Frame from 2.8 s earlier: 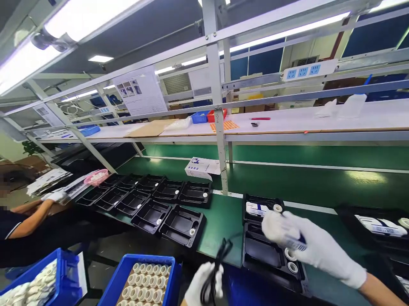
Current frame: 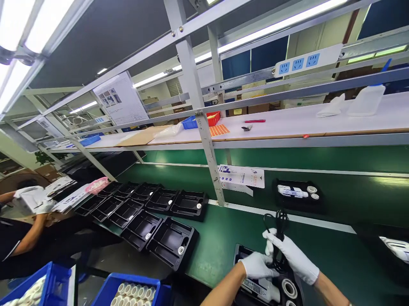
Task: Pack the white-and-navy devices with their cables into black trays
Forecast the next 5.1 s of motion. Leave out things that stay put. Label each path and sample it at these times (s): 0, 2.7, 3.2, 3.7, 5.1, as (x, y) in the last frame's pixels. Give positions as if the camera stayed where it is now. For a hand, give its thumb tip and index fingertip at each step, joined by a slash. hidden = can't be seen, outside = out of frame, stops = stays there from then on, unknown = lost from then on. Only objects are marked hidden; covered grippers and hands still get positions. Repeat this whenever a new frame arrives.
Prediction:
white-and-navy device with black cable: (261, 289) outside hidden hidden outside
black plastic tray: (267, 281) outside hidden hidden outside
black plastic tray: (172, 243) (172, 243) (172, 243) (172, 243) (206, 234)
black plastic tray: (190, 205) (190, 205) (190, 205) (190, 205) (211, 214)
black plastic tray: (162, 200) (162, 200) (162, 200) (162, 200) (181, 203)
left hand: (279, 277)/(279, 274) outside unknown

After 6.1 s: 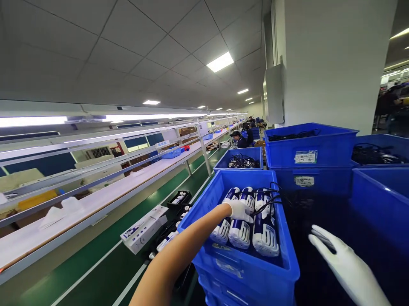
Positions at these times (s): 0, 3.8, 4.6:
right hand: (308, 232)/(308, 224) outside outside

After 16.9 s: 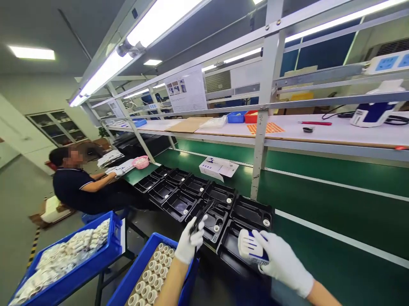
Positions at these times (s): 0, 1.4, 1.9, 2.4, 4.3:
white-and-navy device with black cable: (254, 247) (234, 235) (236, 238) (239, 245) (378, 216)
black plastic tray: (242, 248) (242, 248) (242, 248) (242, 248) (396, 224)
left hand: (198, 220)/(206, 221) (258, 224)/(260, 212) (261, 246)/(262, 245) (234, 232)/(241, 229) unknown
right hand: (264, 261)/(253, 233) (249, 203)/(247, 209) (251, 208)/(250, 216) (255, 243)/(248, 240) (351, 220)/(356, 221)

